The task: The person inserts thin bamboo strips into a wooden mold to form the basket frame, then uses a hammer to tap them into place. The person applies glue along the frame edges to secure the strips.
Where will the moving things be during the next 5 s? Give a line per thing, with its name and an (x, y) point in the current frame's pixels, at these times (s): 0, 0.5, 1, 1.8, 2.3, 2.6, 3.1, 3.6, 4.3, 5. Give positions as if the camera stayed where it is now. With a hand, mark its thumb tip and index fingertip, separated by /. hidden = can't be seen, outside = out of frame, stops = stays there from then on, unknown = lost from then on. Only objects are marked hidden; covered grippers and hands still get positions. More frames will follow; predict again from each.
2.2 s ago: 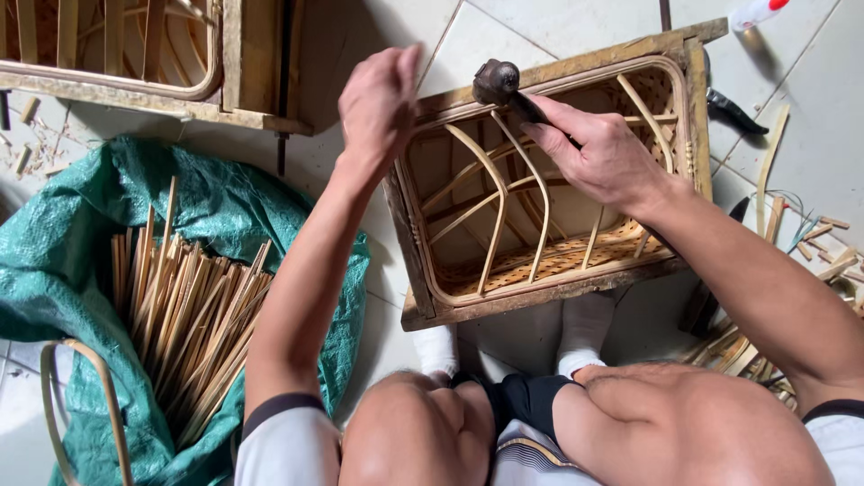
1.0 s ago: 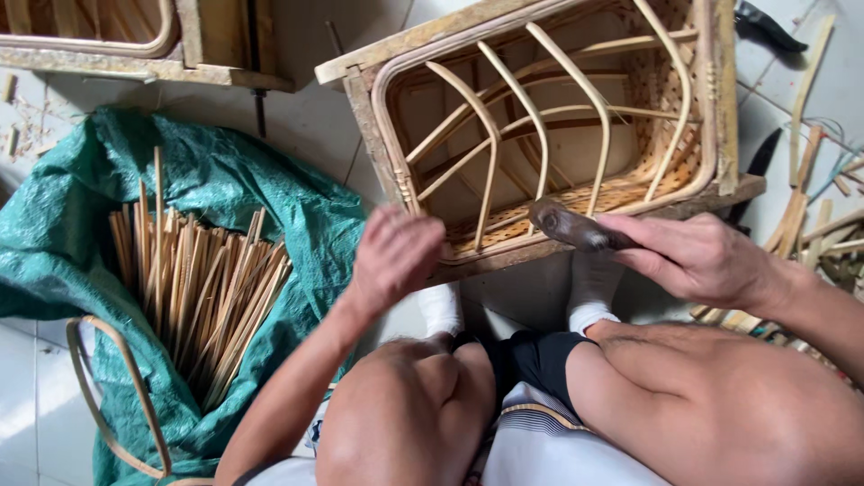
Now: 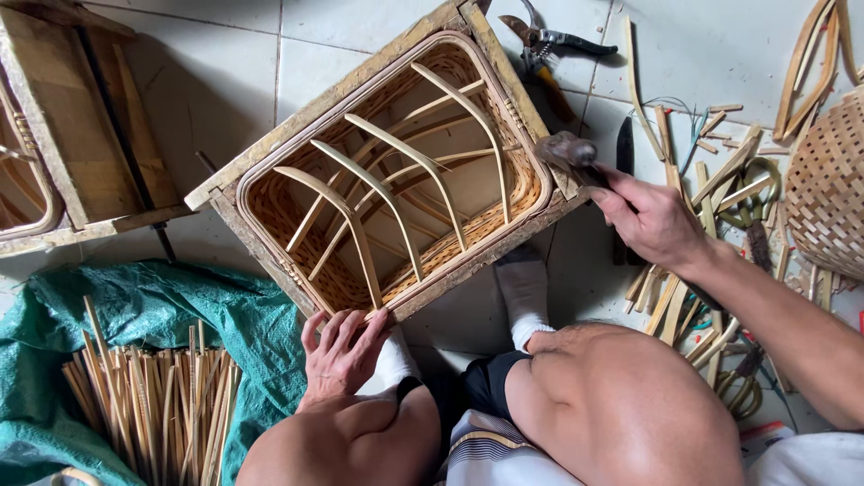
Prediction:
wooden mold with woven bamboo basket: (394, 175) (400, 158) (384, 159) (362, 177) (353, 178) (363, 173) (376, 144) (322, 118) (348, 132) (343, 129)
hammer with dark handle: (632, 203) (604, 240) (563, 80) (458, 81) (384, 110) (369, 110) outside (506, 49) (460, 12) (302, 40)
left hand: (381, 351)/(381, 306) (388, 360)/(382, 306) (392, 366)/(371, 315) (371, 354)/(358, 309) (366, 359)/(356, 315) (370, 320)/(351, 290) (322, 309)/(320, 302) (232, 180)/(213, 165) (248, 138)/(218, 108) (251, 138)/(223, 110)
right hand: (600, 192)/(593, 172) (588, 248)/(579, 215) (530, 50)/(531, 70) (421, 69)/(405, 40) (347, 110)/(328, 92) (320, 118)/(311, 95) outside (476, 31)/(489, 28) outside (233, 20)/outside

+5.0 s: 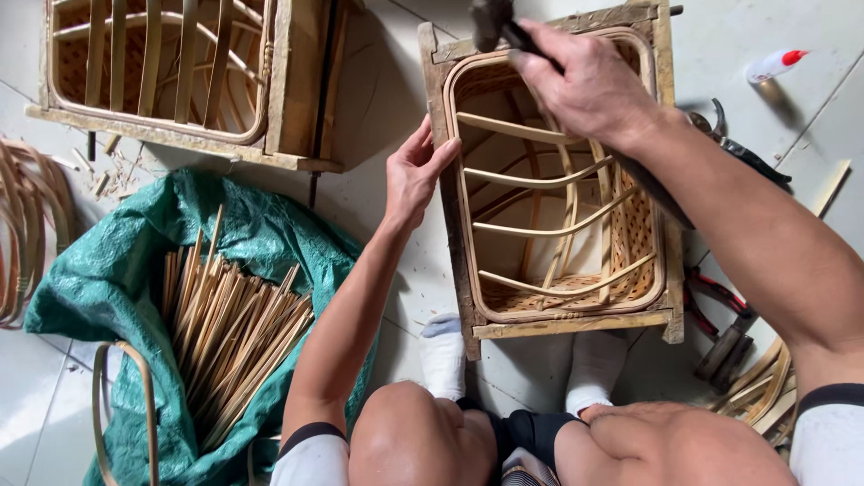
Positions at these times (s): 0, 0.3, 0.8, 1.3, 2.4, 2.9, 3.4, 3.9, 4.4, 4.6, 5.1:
wooden mold with woven bamboo basket: (553, 182) (556, 168) (551, 181) (576, 199) (553, 190) (550, 180) (558, 182) (557, 183) (557, 186) (549, 184) (544, 174)
hammer with dark handle: (574, 101) (498, 118) (521, 337) (757, 457) (658, 356) stops
red-handled pliers: (705, 297) (705, 297) (705, 297) (705, 297) (743, 277) (554, 125) (499, 90) (503, 93) (556, 76) (673, 53) (641, 17)
left hand: (454, 148)/(436, 112) (443, 239)/(445, 215) (418, 276)/(428, 263) (518, 356)/(525, 313) (436, 233)/(438, 226) (451, 103)/(428, 70) (458, 100)/(434, 69) (460, 102)/(436, 70) (461, 116)/(438, 78) (459, 157)/(435, 114) (451, 172)/(437, 142)
right hand: (527, 61)/(515, 36) (467, 113)/(455, 72) (505, 344)/(484, 300) (734, 417)/(754, 400) (725, 294)/(732, 300) (596, 174)/(589, 154) (538, 122)/(542, 120) (557, 122)/(563, 118) (577, 119)/(605, 131) (673, 100)/(685, 121) (643, 58)/(652, 86)

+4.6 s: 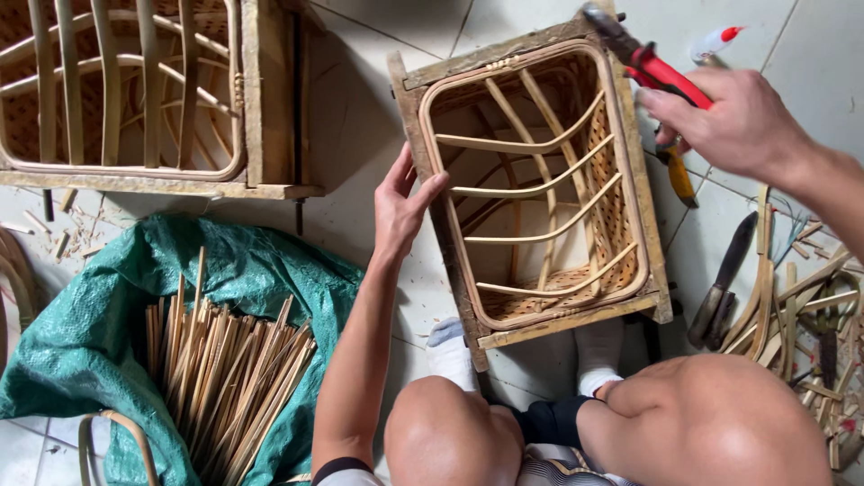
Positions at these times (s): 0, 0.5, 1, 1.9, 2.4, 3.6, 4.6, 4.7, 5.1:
red-handled pliers: (645, 61) (607, 30) (699, 48) (685, 253) stops
glue bottle with red cap: (711, 43) (711, 43) (711, 43) hidden hidden (731, 28) (516, 65) (512, 68) (535, 53)
left hand: (443, 176)/(411, 134) (438, 191)/(418, 162) (440, 197)/(423, 168) (463, 280)/(439, 241) (422, 261)/(431, 245) (462, 279)/(441, 244) (434, 106)/(381, 61) stops
right hand: (644, 100)/(654, 118) (611, 65)/(619, 89) (684, 91)/(723, 55) (679, 277)/(701, 241) (670, 279)/(697, 260) (710, 37)/(729, 22) (526, 84)/(529, 53) (523, 82)/(527, 53) (550, 64)/(553, 39)

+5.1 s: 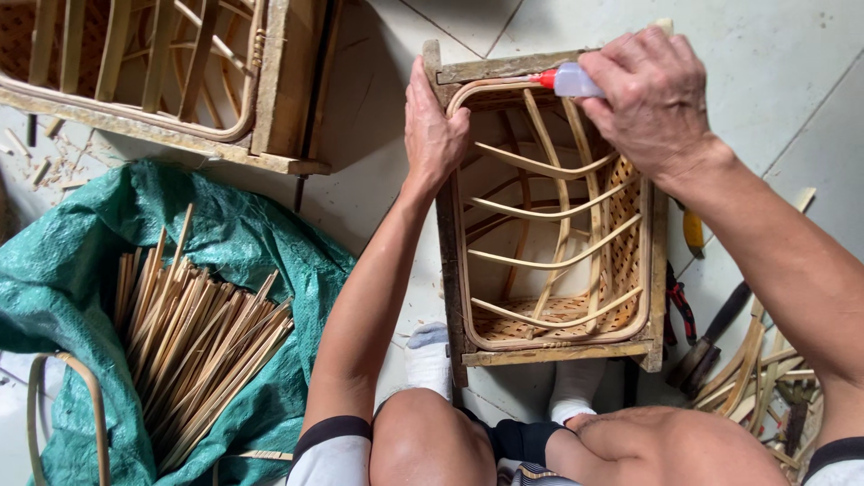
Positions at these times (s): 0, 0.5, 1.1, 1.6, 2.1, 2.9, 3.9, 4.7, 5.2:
wooden mold with woven bamboo basket: (553, 213) (552, 215) (548, 213) (545, 215) (545, 217) (541, 213) (535, 214) (531, 207) (524, 209)
glue bottle with red cap: (572, 80) (599, 86) (628, 85) (670, 77) (703, 70) (717, 87) (679, 201) (672, 283) (663, 319)
left hand: (458, 112)/(414, 54) (456, 112)/(418, 52) (455, 115)/(423, 51) (458, 114)/(426, 50) (457, 115)/(426, 50) (458, 113)/(430, 50) (453, 114)/(431, 51) (444, 115)/(422, 51) (440, 117)/(418, 55)
right hand: (585, 95)/(594, 71) (614, 104)/(623, 80) (639, 101)/(647, 73) (681, 93)/(689, 67) (707, 84)/(722, 60) (715, 109)/(737, 89) (690, 200)/(676, 211) (679, 285)/(665, 292) (670, 321)/(658, 327)

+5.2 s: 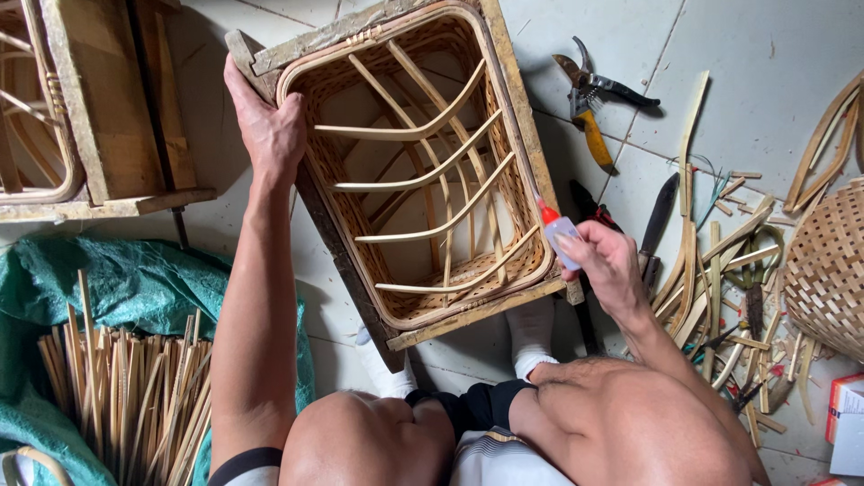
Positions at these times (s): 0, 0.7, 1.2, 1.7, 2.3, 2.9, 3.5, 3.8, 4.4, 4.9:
wooden mold with woven bamboo basket: (413, 169) (414, 166) (414, 165) (416, 157) (420, 145) (419, 150) stops
glue bottle with red cap: (562, 236) (578, 275) (603, 307) (582, 285) (569, 275) (537, 276) (495, 283) (481, 283) (455, 289) (442, 294)
right hand: (565, 236)/(561, 245) (582, 275)/(578, 285) (597, 322)/(603, 301) (588, 299)/(591, 267) (577, 290)/(573, 258) (551, 295)/(543, 260) (511, 300)/(499, 267) (497, 301)/(481, 269) (474, 306)/(457, 274) (458, 309)/(443, 278)

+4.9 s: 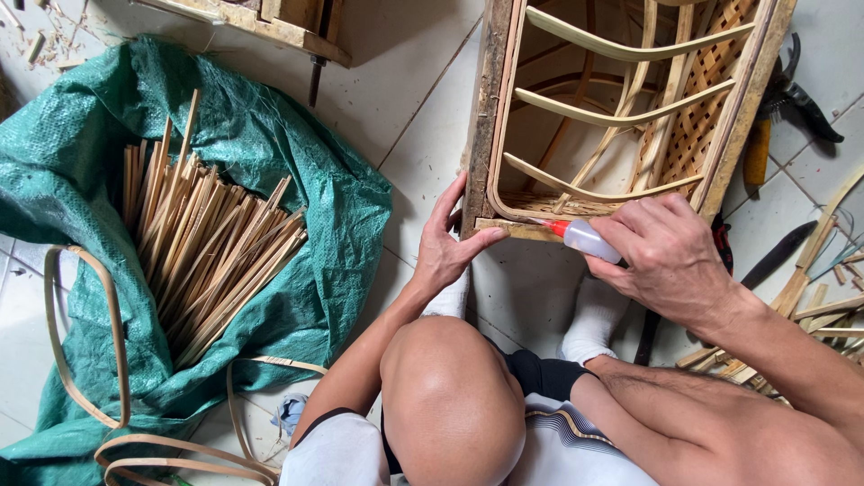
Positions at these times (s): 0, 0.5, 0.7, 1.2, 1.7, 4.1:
wooden mold with woven bamboo basket: (624, 81) (627, 70) (631, 68) (629, 60) (622, 55) (618, 46)
glue bottle with red cap: (585, 239) (548, 125) (530, 118) (512, 106) outside hidden
left hand: (501, 233)/(465, 171) (488, 213)/(463, 170) (488, 213)/(464, 170) (488, 211)/(463, 166) (486, 206)/(463, 162) (488, 198)/(469, 152)
right hand: (593, 261)/(597, 223) (578, 112)/(549, 98) (555, 106)/(526, 91) (530, 82)/(504, 70) outside unknown

